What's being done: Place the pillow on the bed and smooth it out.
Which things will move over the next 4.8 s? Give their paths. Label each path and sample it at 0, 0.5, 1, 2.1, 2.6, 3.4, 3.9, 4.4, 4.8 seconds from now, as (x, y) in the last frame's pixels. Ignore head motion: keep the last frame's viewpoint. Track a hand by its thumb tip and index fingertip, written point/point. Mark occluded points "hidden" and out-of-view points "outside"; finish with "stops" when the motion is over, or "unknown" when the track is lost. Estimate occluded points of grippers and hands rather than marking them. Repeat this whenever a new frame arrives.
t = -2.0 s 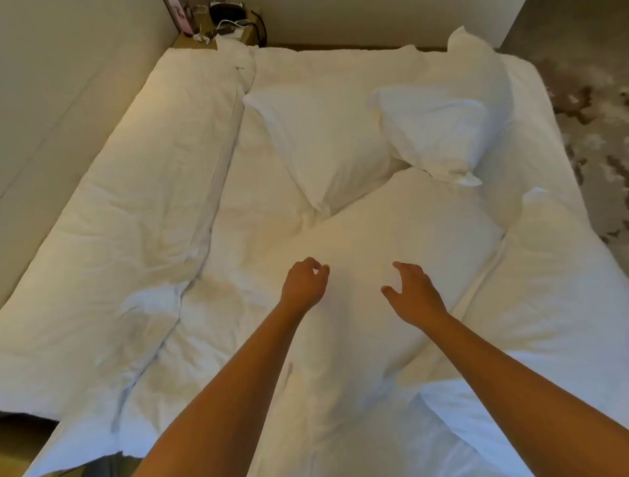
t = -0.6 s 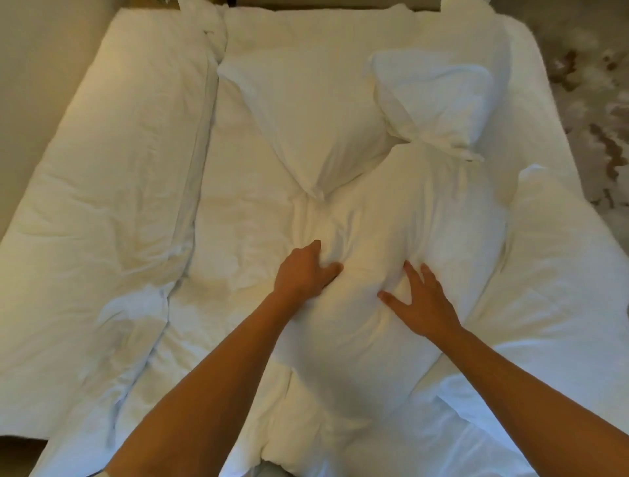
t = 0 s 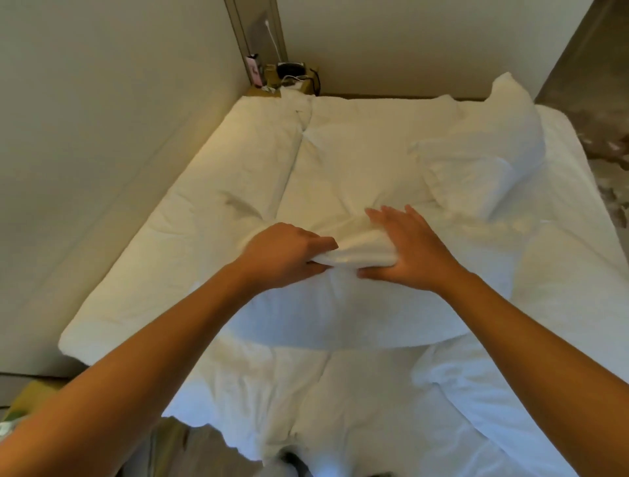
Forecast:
large plump white pillow: (359, 280) (222, 343) (184, 378) (219, 354) (206, 363) (22, 282) (72, 314) (91, 295) (110, 272)
left hand: (329, 265)/(332, 250) (167, 313)/(159, 298) (125, 340)/(116, 336) (138, 303)/(138, 306) (130, 317)/(125, 325) outside (2, 300)/(6, 309) (28, 285)/(41, 288) (31, 257)/(40, 263)
right hand: (359, 271)/(368, 212) (213, 303)/(235, 301) (192, 325)/(210, 317) (244, 311)/(260, 307) (250, 307)/(250, 317) (92, 198)/(96, 206) (133, 259)/(142, 262) (139, 249)/(149, 249) (153, 223)/(159, 223)

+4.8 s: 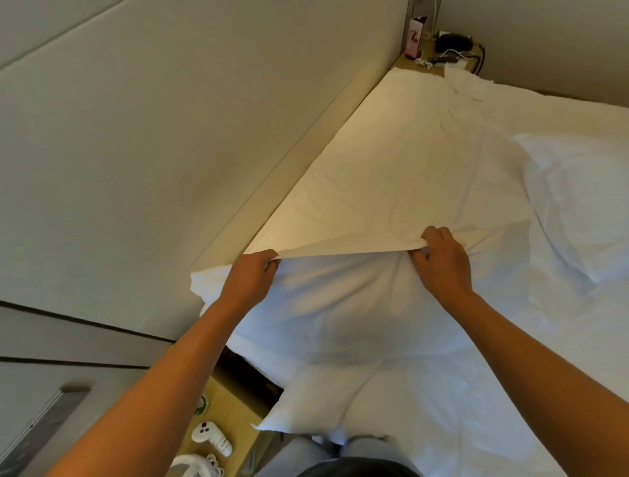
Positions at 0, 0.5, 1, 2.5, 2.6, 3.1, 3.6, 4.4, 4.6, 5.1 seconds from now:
large plump white pillow: (364, 300) (363, 283) (343, 260) (311, 209) (314, 208) (300, 192) (257, 152) (284, 162) (282, 162) (294, 165)
left hand: (275, 258)/(277, 264) (272, 244)/(274, 241) (245, 212)/(251, 224) (243, 189)/(246, 203) (245, 189)/(250, 199) (229, 165)/(235, 175) (195, 144)/(204, 148) (271, 199)/(244, 186) (260, 196)/(252, 190) (272, 194)/(274, 190)
right hand: (416, 246)/(425, 249) (413, 217)/(411, 223) (398, 173)/(393, 177) (349, 127)/(350, 132) (351, 136)/(354, 142) (330, 109)/(334, 118) (288, 73)/(289, 76) (284, 172)/(299, 153) (292, 167)/(304, 137) (312, 147)/(319, 150)

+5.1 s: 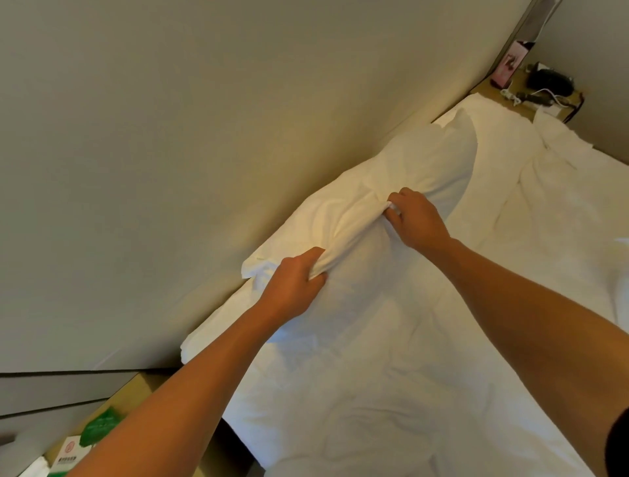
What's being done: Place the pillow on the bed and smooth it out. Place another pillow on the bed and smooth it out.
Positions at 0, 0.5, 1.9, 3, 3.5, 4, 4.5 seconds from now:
large plump white pillow: (359, 226) (365, 248) (320, 213) stops
left hand: (321, 270)/(325, 262) (304, 247)/(306, 234) (353, 300)/(343, 279) outside outside outside outside
right hand: (388, 205)/(394, 209) (392, 175)/(394, 179) (404, 311)/(419, 286) outside outside outside outside

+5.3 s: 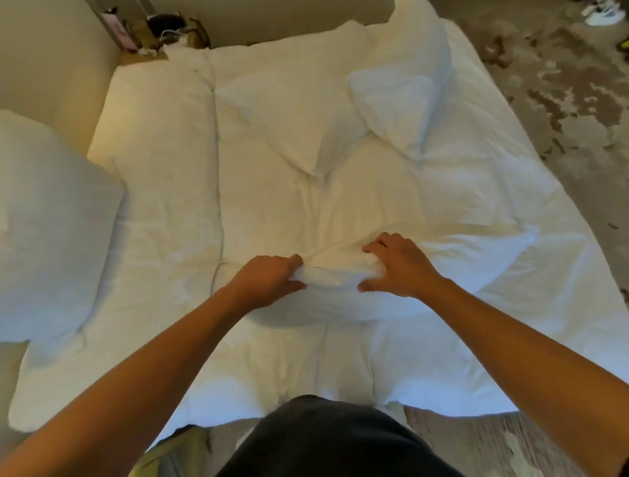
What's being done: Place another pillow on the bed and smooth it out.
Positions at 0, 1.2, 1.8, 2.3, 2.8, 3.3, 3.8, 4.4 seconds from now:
smaller flat white pillow: (374, 278) (363, 286) (322, 278) (157, 302) (133, 327) (131, 314) (148, 293) (100, 275)
left hand: (304, 283)/(297, 267) (270, 269)/(271, 279) (202, 252)/(213, 259) outside/(8, 316) (12, 353)/(24, 360) (34, 333)/(41, 338) (36, 324)/(43, 334) outside
right hand: (357, 289)/(365, 249) (399, 248)/(406, 256) (365, 212)/(365, 223) (188, 233)/(193, 246) (166, 269)/(178, 270) (160, 253)/(175, 255) (175, 233)/(183, 239) (111, 189)/(122, 198)

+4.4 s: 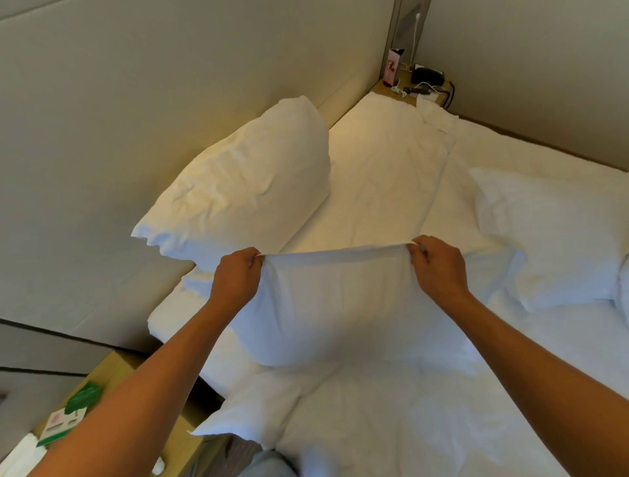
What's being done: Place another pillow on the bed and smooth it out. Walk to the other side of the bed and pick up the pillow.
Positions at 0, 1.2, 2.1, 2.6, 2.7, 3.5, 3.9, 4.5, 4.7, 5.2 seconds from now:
smaller flat white pillow: (349, 305) (298, 220) (300, 226) (288, 220) (288, 214) (277, 202) (280, 210) (276, 224) (276, 224) hidden
left hand: (255, 255)/(258, 269) (238, 215)/(244, 227) (246, 223)/(251, 233) (249, 221)/(244, 216) (270, 229)/(255, 209) (253, 241)/(255, 210) (260, 249)/(264, 220) (326, 312)/(323, 304) (394, 432)/(389, 423) outside
right hand: (414, 244)/(412, 254) (339, 146)/(340, 154) (334, 166)/(334, 174) (306, 182)/(313, 161) (311, 204)/(324, 183) (279, 211)/(308, 198) (294, 230)/(311, 216) (362, 344)/(373, 339) outside outside

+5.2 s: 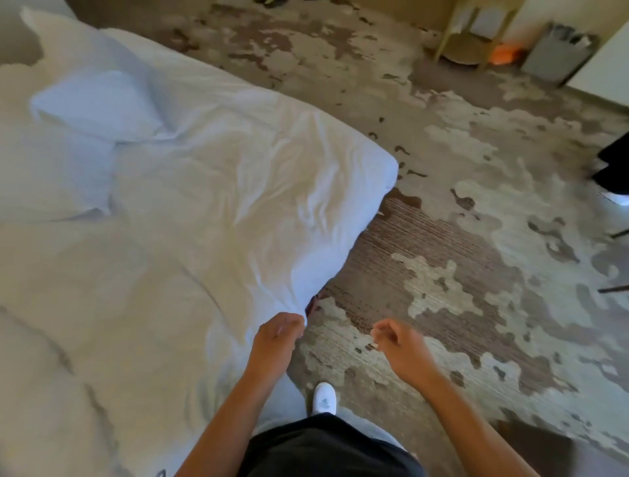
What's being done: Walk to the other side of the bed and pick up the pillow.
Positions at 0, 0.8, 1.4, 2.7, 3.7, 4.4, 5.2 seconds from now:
left hand: (300, 323)/(302, 330) (431, 116)/(432, 126) (447, 31)/(448, 40) outside outside outside outside
right hand: (375, 330)/(372, 332) (459, 149)/(455, 152) (468, 55)/(464, 57) outside outside outside outside

